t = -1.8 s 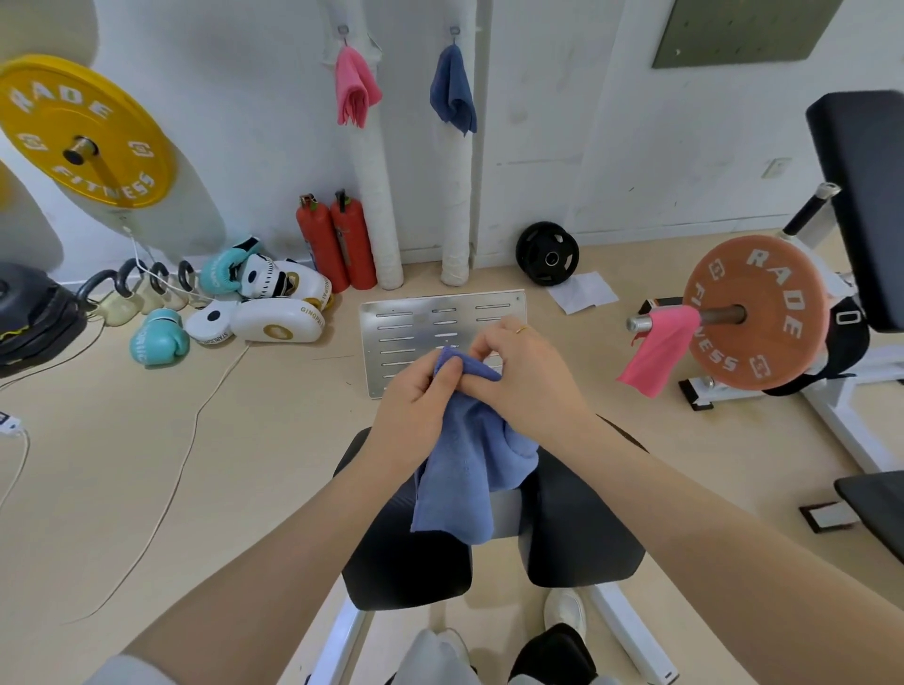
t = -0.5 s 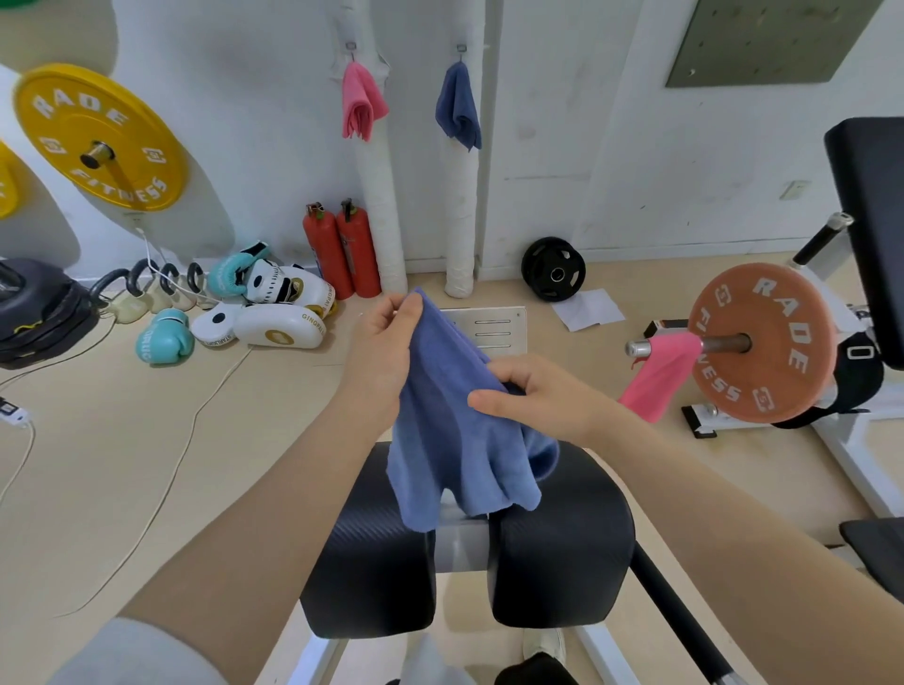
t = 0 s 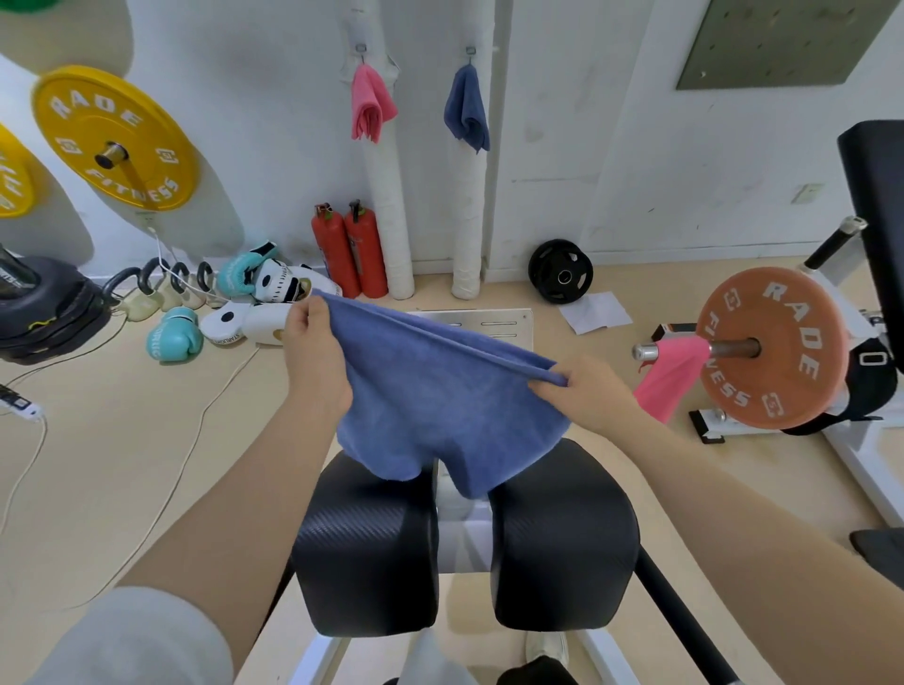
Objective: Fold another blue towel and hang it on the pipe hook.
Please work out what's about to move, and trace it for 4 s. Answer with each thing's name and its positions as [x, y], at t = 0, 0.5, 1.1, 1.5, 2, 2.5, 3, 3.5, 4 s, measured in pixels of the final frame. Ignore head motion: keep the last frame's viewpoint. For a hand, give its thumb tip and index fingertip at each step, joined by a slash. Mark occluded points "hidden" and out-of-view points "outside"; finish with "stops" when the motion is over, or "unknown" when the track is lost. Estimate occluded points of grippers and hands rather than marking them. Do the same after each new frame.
blue towel: [441, 395] [431, 418] [442, 437] [459, 417] [488, 416] [453, 381] [479, 405] [462, 397] [481, 376]
left hand: [317, 298]/[333, 307] [323, 343]/[335, 354] [429, 333]/[436, 331] [457, 325]/[466, 323] [485, 315]/[501, 316] [448, 293]/[460, 297] [412, 310]/[426, 312] [410, 314]/[426, 320] [416, 307]/[435, 312]
right hand: [540, 379]/[572, 396] [516, 387]/[530, 398] [450, 375]/[441, 357] [463, 331]/[481, 340] [484, 315]/[496, 328] [489, 376]/[509, 380] [500, 354]/[514, 375] [527, 343]/[520, 338] [533, 340]/[543, 346]

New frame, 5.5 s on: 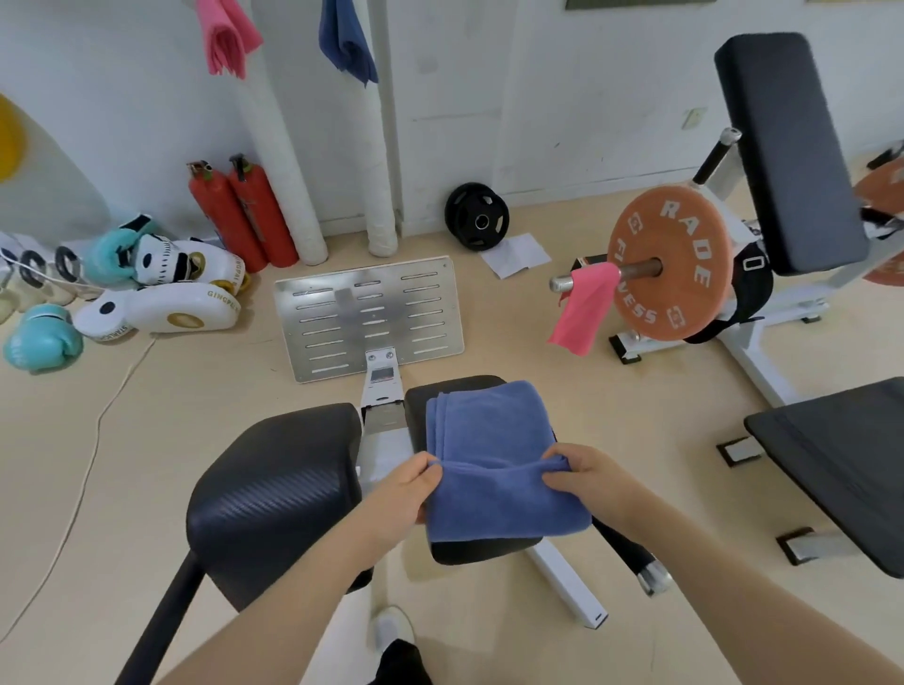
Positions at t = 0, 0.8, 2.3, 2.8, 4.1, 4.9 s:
blue towel: [497, 459] [523, 500] outside [877, 163] outside outside
left hand: [439, 452]/[451, 467] [472, 460]/[469, 463] outside [807, 137]/[816, 125] outside outside
right hand: [547, 477]/[552, 484] [562, 467]/[557, 472] outside [815, 143]/[815, 139] outside outside

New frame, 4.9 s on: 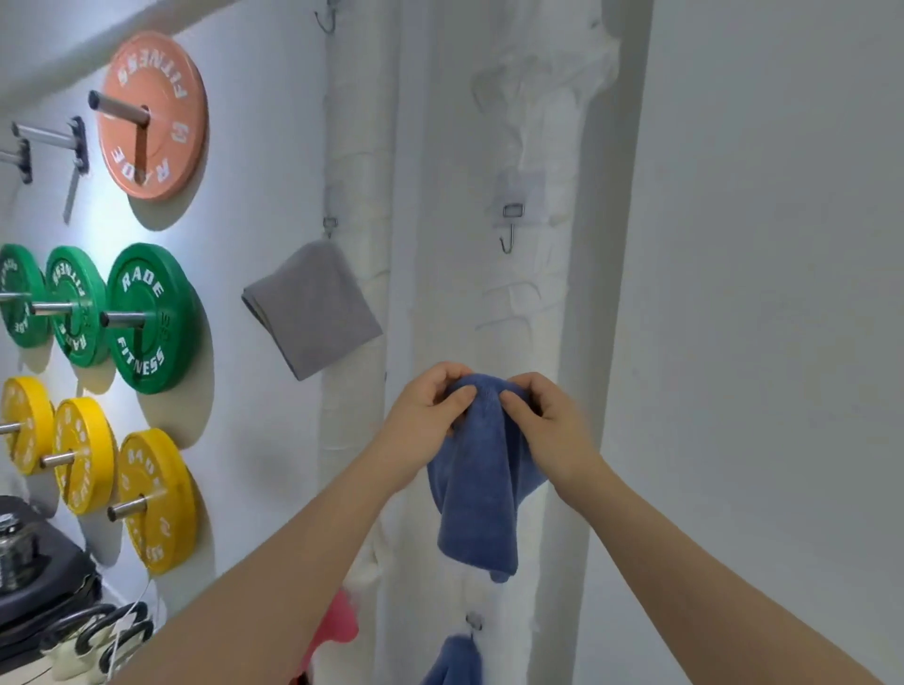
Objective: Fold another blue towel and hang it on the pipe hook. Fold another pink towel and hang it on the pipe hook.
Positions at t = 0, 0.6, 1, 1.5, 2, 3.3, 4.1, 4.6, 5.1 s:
blue towel: [480, 473] [514, 288] [494, 314] [507, 319] hidden hidden hidden hidden hidden
left hand: [471, 387]/[484, 383] [487, 220]/[489, 218] [501, 288]/[508, 282] [415, 567]/[428, 568] outside unknown
right hand: [503, 390]/[496, 393] [523, 217]/[521, 211] [499, 301]/[518, 251] [520, 626]/[511, 597] unknown

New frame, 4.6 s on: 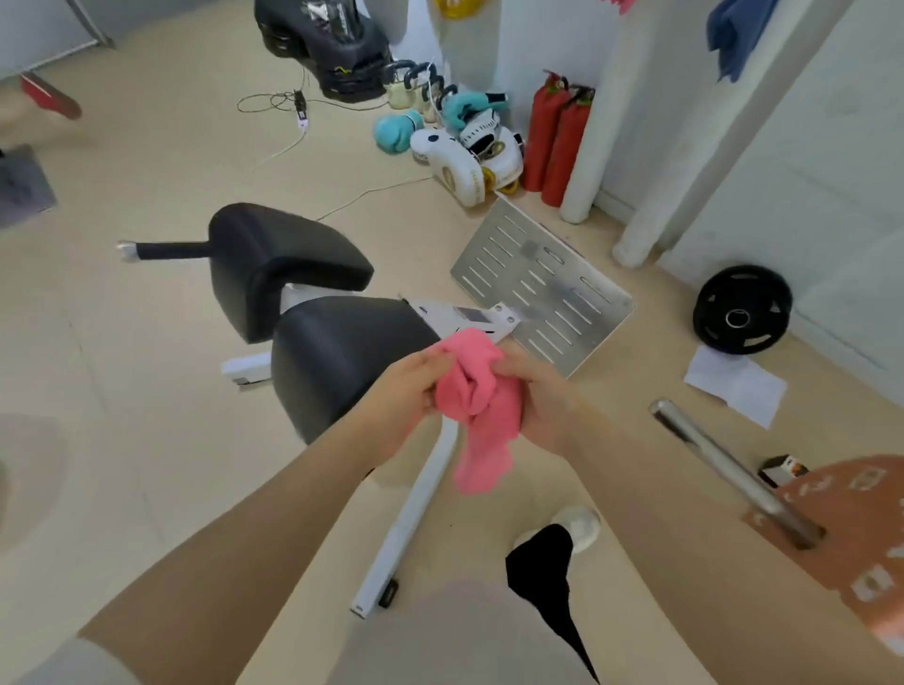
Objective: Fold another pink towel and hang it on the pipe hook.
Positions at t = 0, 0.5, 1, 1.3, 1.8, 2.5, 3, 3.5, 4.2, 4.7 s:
pink towel: [480, 403] [326, 508] [466, 418] [496, 359] [460, 282] [195, 268] [218, 274] [202, 252] [203, 292] outside
left hand: [450, 366]/[469, 373] [276, 306]/[274, 320] [543, 322]/[555, 318] [539, 281]/[535, 273] [438, 302]/[426, 324] [363, 238]/[357, 234] [357, 225]/[358, 210] [364, 186]/[378, 202] [366, 208]/[386, 208] [312, 173]/[352, 141]
right hand: [484, 369]/[456, 364] [494, 450]/[468, 411] [554, 374]/[564, 307] [525, 296]/[502, 285] [633, 178]/[586, 180] [368, 252]/[346, 216] [383, 243]/[403, 238] [345, 257]/[334, 240] [374, 249]/[344, 235] [282, 227]/[248, 177]

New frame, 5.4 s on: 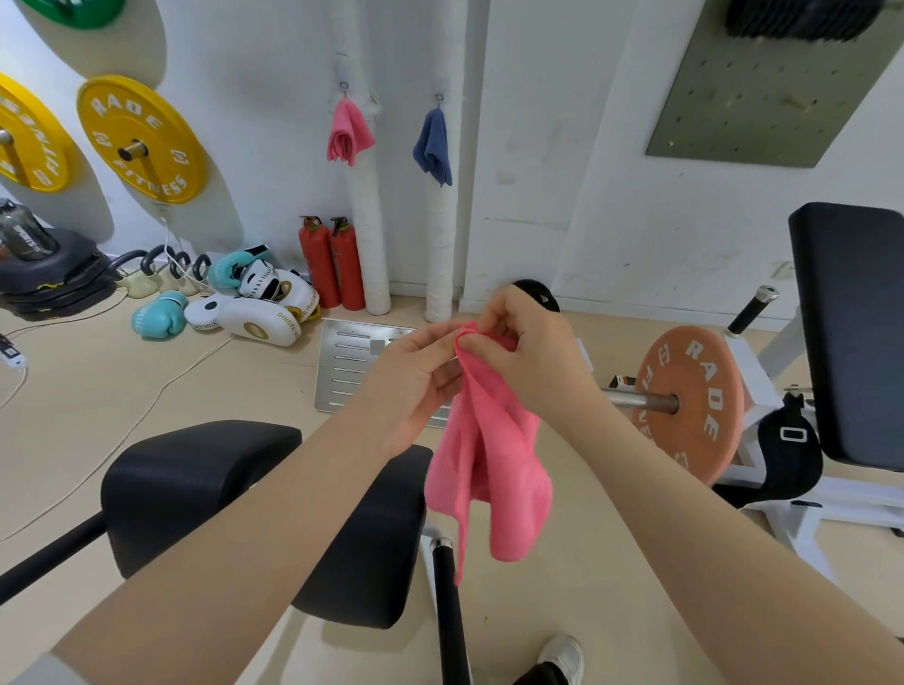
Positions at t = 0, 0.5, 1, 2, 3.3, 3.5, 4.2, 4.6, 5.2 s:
pink towel: [492, 445] [489, 457] [443, 432] [464, 437] [505, 418] [497, 432] [466, 415] [428, 412] [372, 490]
left hand: [469, 334]/[487, 324] [471, 348]/[481, 349] [368, 280]/[380, 292] [376, 331]/[387, 337] [518, 335]/[533, 332] [504, 351]/[518, 328] [422, 362]/[442, 349] [381, 329]/[390, 322] [321, 531]/[327, 526]
right hand: [457, 336]/[486, 334] [457, 357]/[494, 360] [501, 435]/[520, 434] [567, 391]/[603, 409] [502, 336]/[520, 343] [497, 328]/[519, 345] [506, 388]/[531, 397] [471, 339]/[471, 310] [411, 513]/[404, 507]

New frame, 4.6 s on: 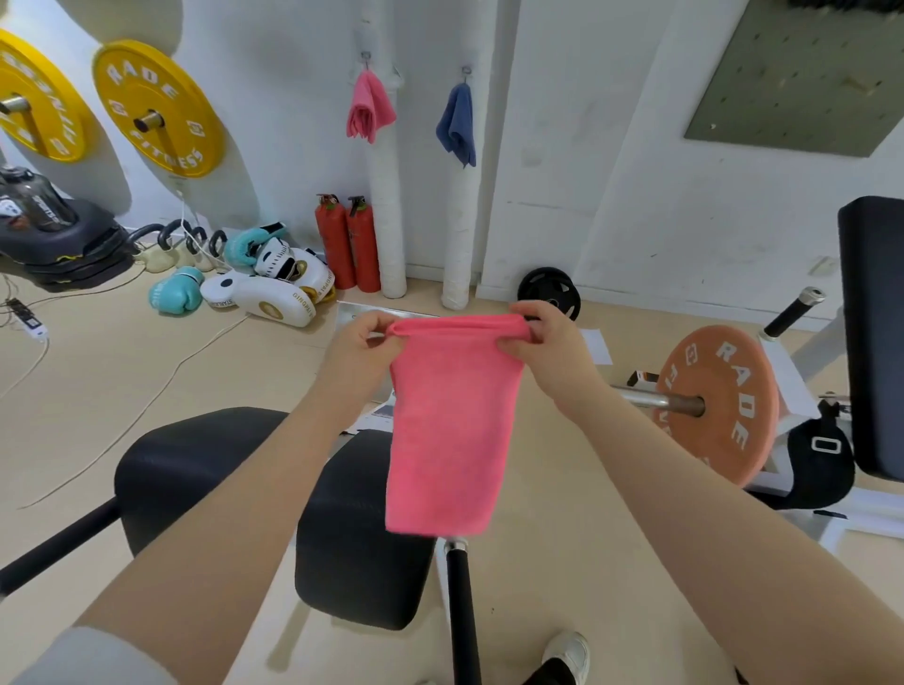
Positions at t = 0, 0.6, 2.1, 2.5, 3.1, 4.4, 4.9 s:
pink towel: [452, 424] [388, 498] [403, 496] [408, 479] [402, 461] [674, 429] [716, 318]
left hand: [404, 332]/[415, 326] [335, 539]/[342, 536] [361, 434]/[350, 423] [376, 484]/[382, 491] [369, 465]/[370, 464] [700, 378]/[672, 374] [724, 252]/[716, 257]
right hand: [501, 347]/[502, 314] [429, 525]/[421, 517] [448, 509]/[403, 518] [466, 481]/[427, 465] [442, 402]/[441, 427] [681, 398]/[650, 380] [731, 265]/[747, 261]

